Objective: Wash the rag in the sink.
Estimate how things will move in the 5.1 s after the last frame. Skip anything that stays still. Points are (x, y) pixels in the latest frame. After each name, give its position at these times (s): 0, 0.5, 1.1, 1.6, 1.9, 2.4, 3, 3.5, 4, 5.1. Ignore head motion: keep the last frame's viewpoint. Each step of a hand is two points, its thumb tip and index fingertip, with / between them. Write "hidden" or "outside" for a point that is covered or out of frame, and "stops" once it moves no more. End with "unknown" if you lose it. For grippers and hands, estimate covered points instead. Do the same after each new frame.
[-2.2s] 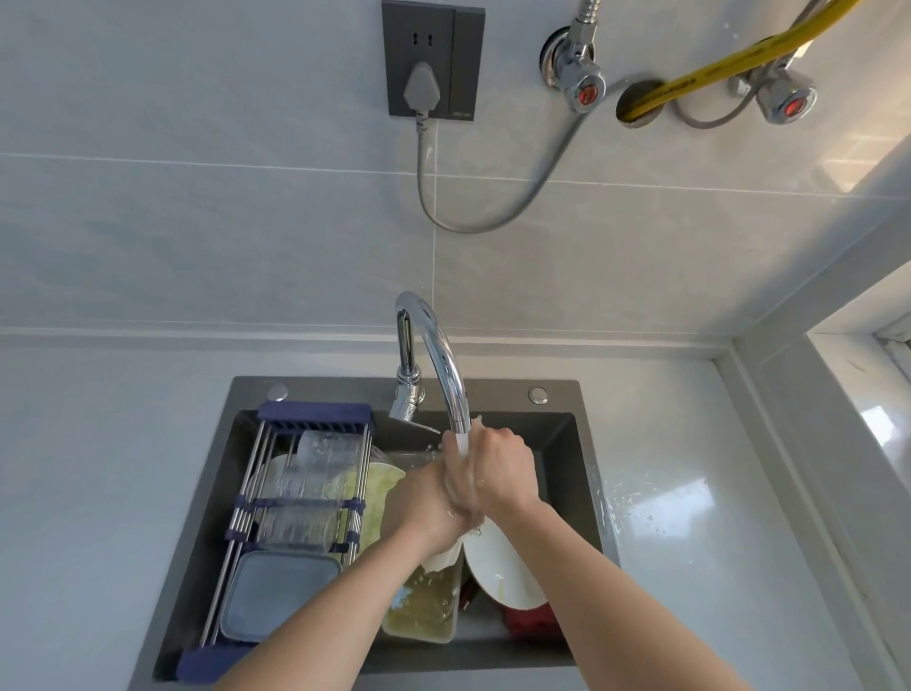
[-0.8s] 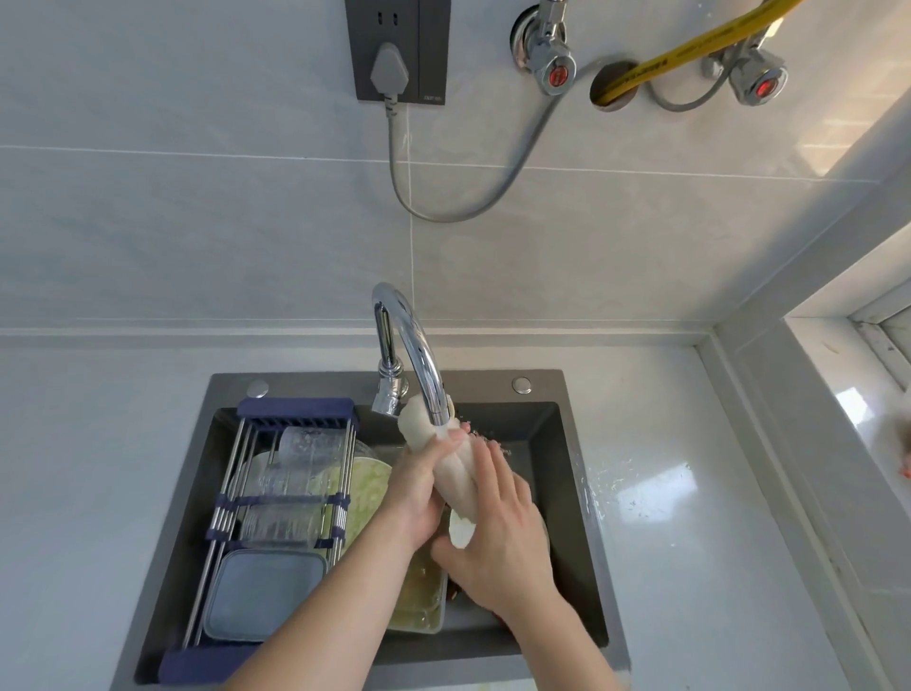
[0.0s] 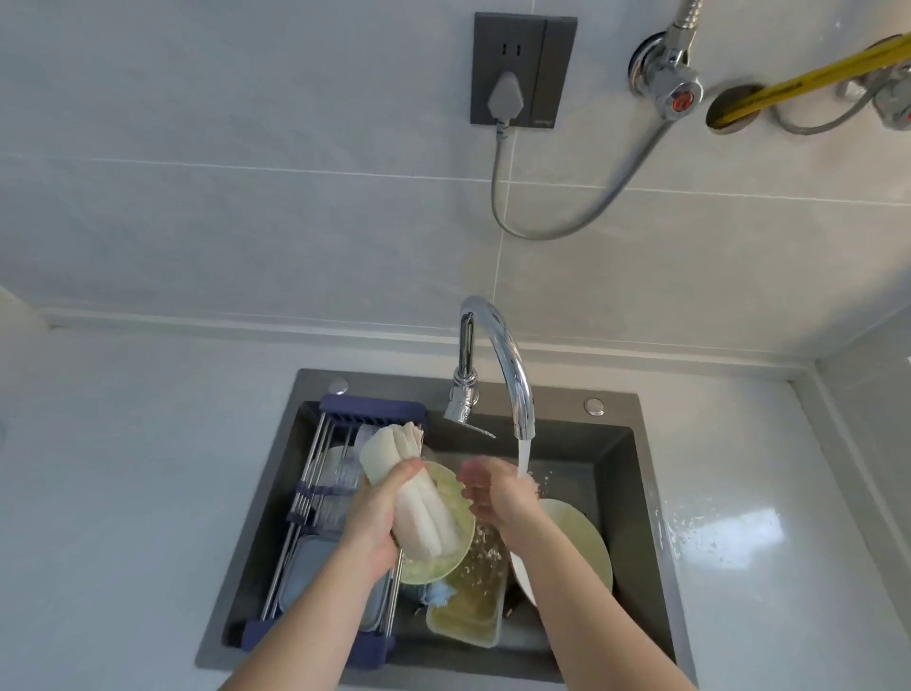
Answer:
white cloth rag: (410, 493) (393, 536) (429, 576) (449, 553) (469, 549) (478, 539) (482, 535) (487, 542) (492, 528) (505, 516)
chrome faucet lever: (475, 429) (448, 428) (460, 427) stops
left hand: (428, 469)/(414, 465) (415, 508)/(410, 493) (486, 584)/(472, 570) (487, 612)/(488, 500) (469, 586)/(473, 503) (480, 568)/(485, 502) (496, 558)/(514, 516) (523, 605)/(506, 535) (483, 549)/(481, 521) (502, 545)/(509, 495)
right hand: (480, 469)/(462, 475) (458, 444)/(457, 437) (450, 559)/(434, 481) (486, 541)/(493, 495) (471, 579)/(482, 529) (483, 575)/(498, 540) (523, 600)/(502, 508) (525, 544)/(508, 498) (532, 527)/(520, 516) (522, 540)/(519, 466)

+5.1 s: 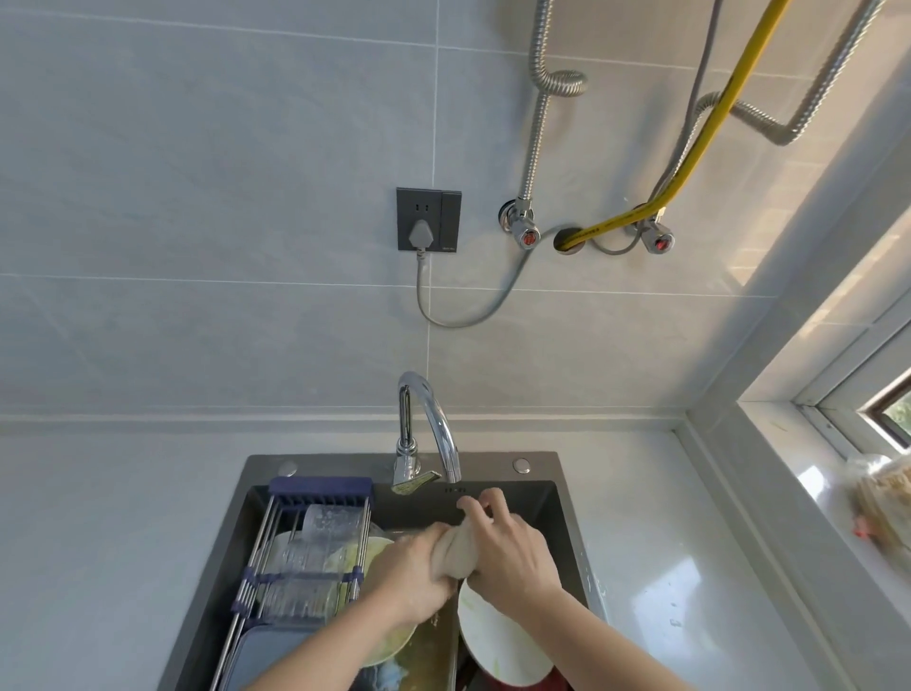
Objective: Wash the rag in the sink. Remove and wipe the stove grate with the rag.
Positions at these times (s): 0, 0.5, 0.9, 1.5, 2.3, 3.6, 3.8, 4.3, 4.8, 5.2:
white cloth rag: (454, 551) (444, 563) (452, 586) (462, 571) (454, 651) hidden hidden hidden hidden hidden
left hand: (453, 577)/(457, 534) (464, 608)/(450, 574) (436, 615)/(440, 584) (456, 612)/(460, 549) (467, 650)/(475, 625) unknown
right hand: (470, 571)/(463, 504) (485, 582)/(464, 529) (487, 582)/(484, 574) (466, 599)/(480, 529) (490, 682)/(516, 652) unknown

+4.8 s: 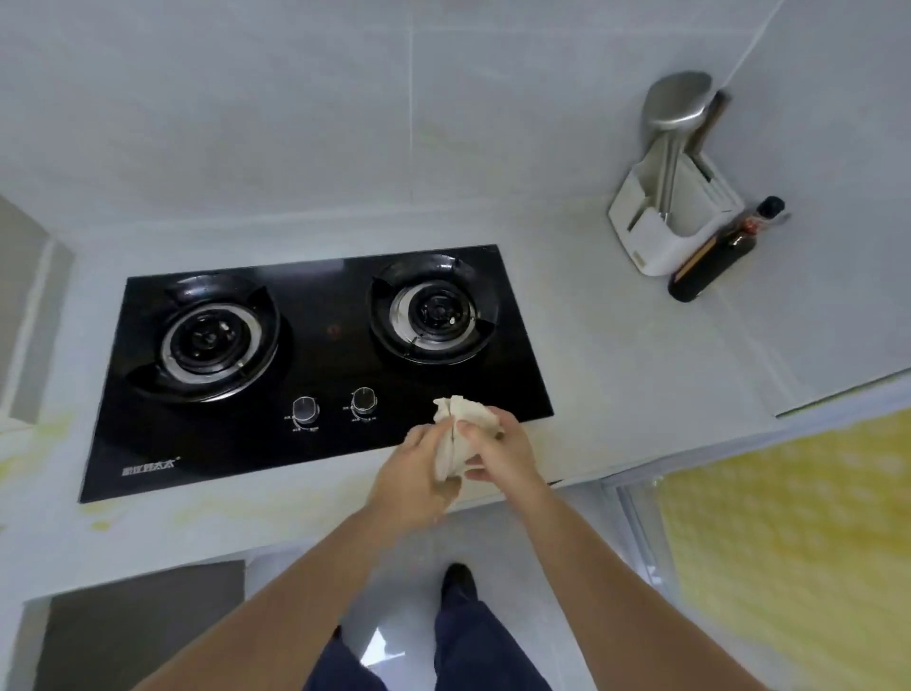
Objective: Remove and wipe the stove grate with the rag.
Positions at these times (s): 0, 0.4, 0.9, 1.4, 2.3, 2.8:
white cloth rag: (458, 436) (594, 443) (600, 424) (532, 439) (252, 494) (93, 531)
left hand: (458, 484)/(451, 420) (595, 504)/(580, 434) (604, 475)/(601, 426) (523, 492)/(525, 439) (231, 550)/(243, 496) (80, 603)/(85, 548)
right hand: (461, 421)/(475, 411) (596, 442)/(623, 419) (614, 431)/(620, 408) (544, 458)/(547, 442) (255, 509)/(273, 495) (98, 539)/(119, 524)

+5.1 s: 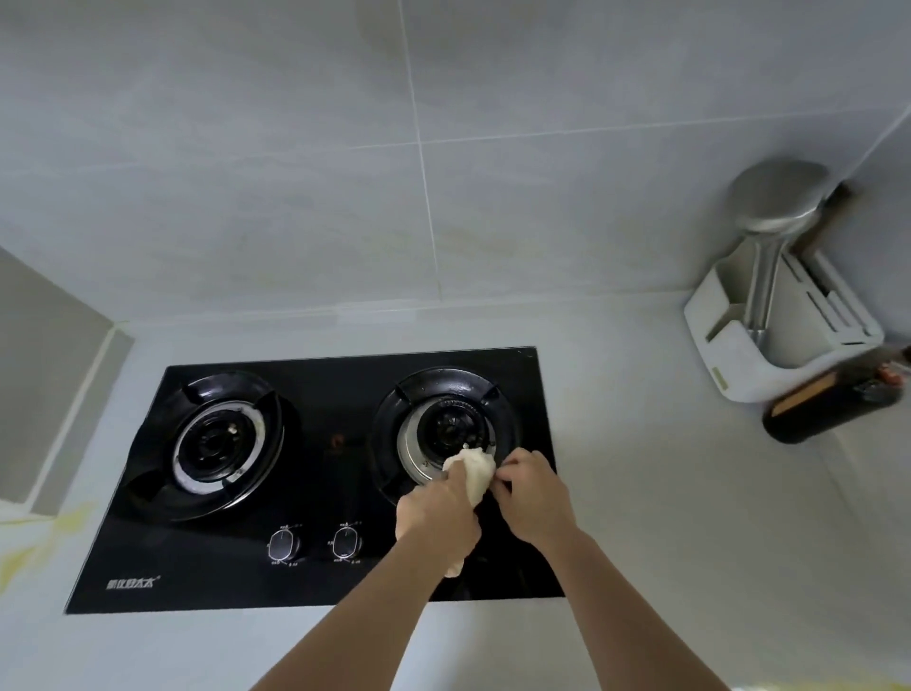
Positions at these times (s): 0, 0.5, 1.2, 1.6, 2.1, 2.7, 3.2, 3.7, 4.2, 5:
white cloth rag: (464, 492) (466, 493) (409, 497) (403, 487) (394, 458) (376, 472) (382, 461) (368, 448) (377, 447) (376, 431)
round black stove grate: (446, 435) (451, 435) (452, 437) (449, 434) (455, 433) (453, 444) (449, 436) (452, 443) (470, 448) (460, 429)
left hand: (467, 505)/(457, 465) (448, 524)/(464, 471) (403, 515)/(416, 477) (397, 507)/(408, 470) (365, 479)/(401, 445) (350, 480)/(382, 467) (355, 464)/(383, 453) (356, 454)/(376, 436) (349, 466)/(391, 439) (348, 448)/(387, 423)
right hand: (493, 475)/(496, 489) (498, 487)/(496, 497) (484, 494)/(490, 507) (477, 477)/(481, 485) (477, 482)/(493, 466) (388, 513)/(398, 522) (397, 494)/(401, 504) (403, 508)/(409, 511) (497, 531)/(493, 526) (412, 462)/(425, 470)

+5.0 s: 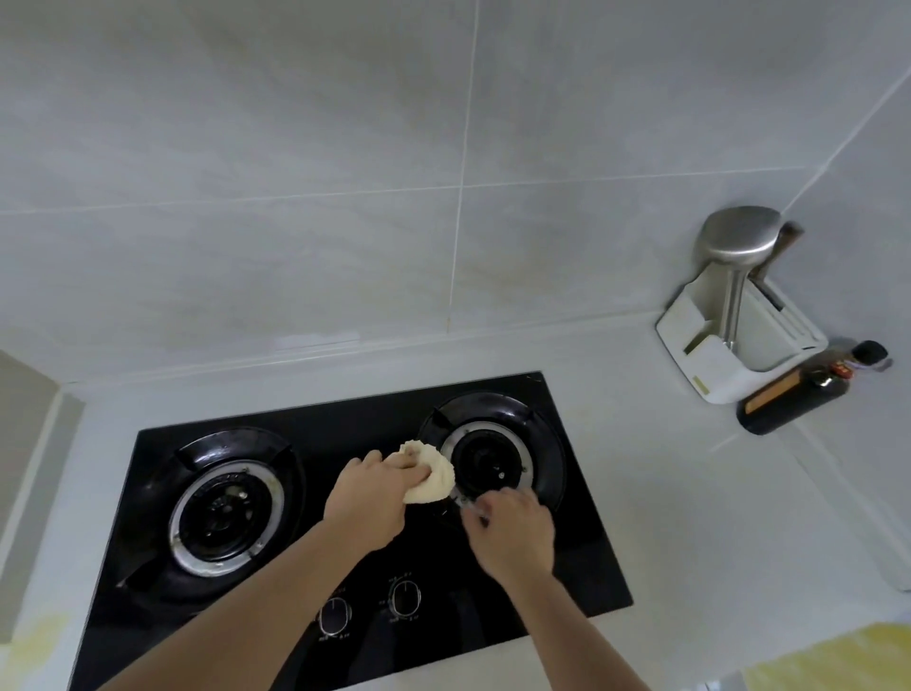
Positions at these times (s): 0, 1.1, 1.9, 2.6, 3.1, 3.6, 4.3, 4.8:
white cloth rag: (421, 474) (423, 486) (450, 504) (427, 474) (416, 464) (360, 504) (352, 467) (404, 424)
round black stove grate: (491, 460) (493, 458) (491, 458) (489, 457) (492, 461) (488, 464) (484, 417) (460, 465)
left hand: (396, 497)/(429, 464) (414, 505)/(443, 478) (421, 508)/(466, 493) (398, 494)/(437, 466) (393, 485)/(431, 455) (365, 506)/(375, 471) (363, 463)/(369, 434) (394, 475)/(406, 404)
right hand: (466, 501)/(475, 507) (453, 516)/(457, 524) (490, 532)/(497, 541) (455, 528)/(474, 530) (463, 553)/(482, 549) (463, 543)/(476, 529) (508, 378)/(508, 414) (500, 420)/(499, 479)

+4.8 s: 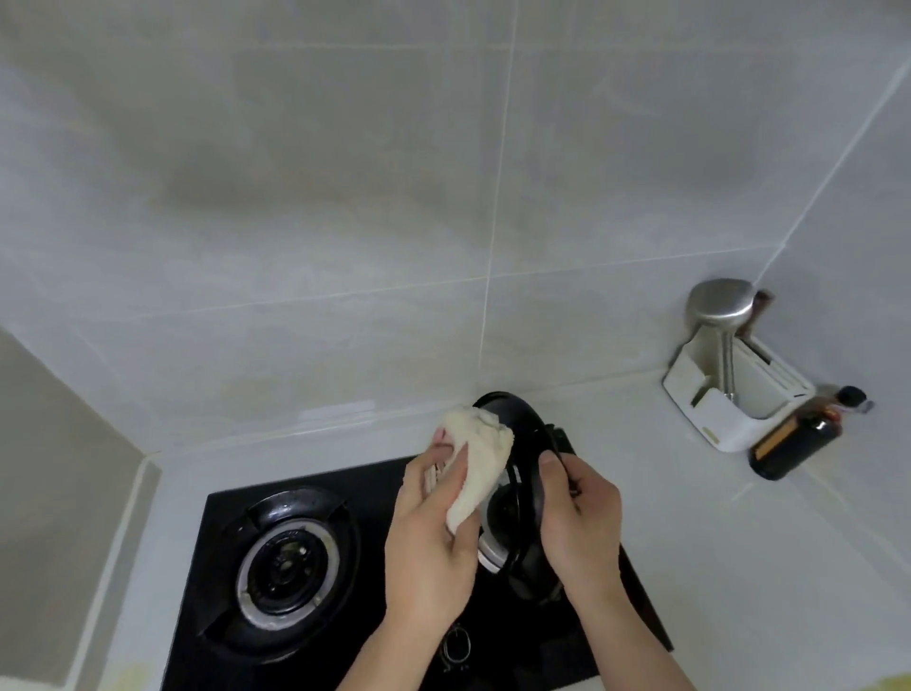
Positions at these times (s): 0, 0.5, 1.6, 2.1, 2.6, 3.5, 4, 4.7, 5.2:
white cloth rag: (473, 460) (436, 455) (437, 407) (495, 491) (503, 499) (601, 515) (656, 531) (544, 588) (447, 564)
round black stove grate: (520, 492) (519, 496) (491, 443) (537, 419) (546, 457) (700, 453) (763, 523) (740, 538) (730, 536)
left hand: (466, 504)/(475, 444) (433, 481)/(438, 423) (431, 439)/(427, 384) (487, 500)/(500, 446) (520, 482)/(525, 475) (598, 498)/(606, 520) (661, 517)/(661, 532) (545, 574)/(543, 570) (468, 552)/(439, 539)
right hand: (547, 455)/(552, 500) (557, 459)/(563, 514) (508, 427)/(510, 465) (573, 378)/(584, 424) (583, 446)/(586, 475) (713, 465)/(728, 482) (734, 570)/(748, 572) (716, 634)/(713, 595) (595, 630)/(587, 614)

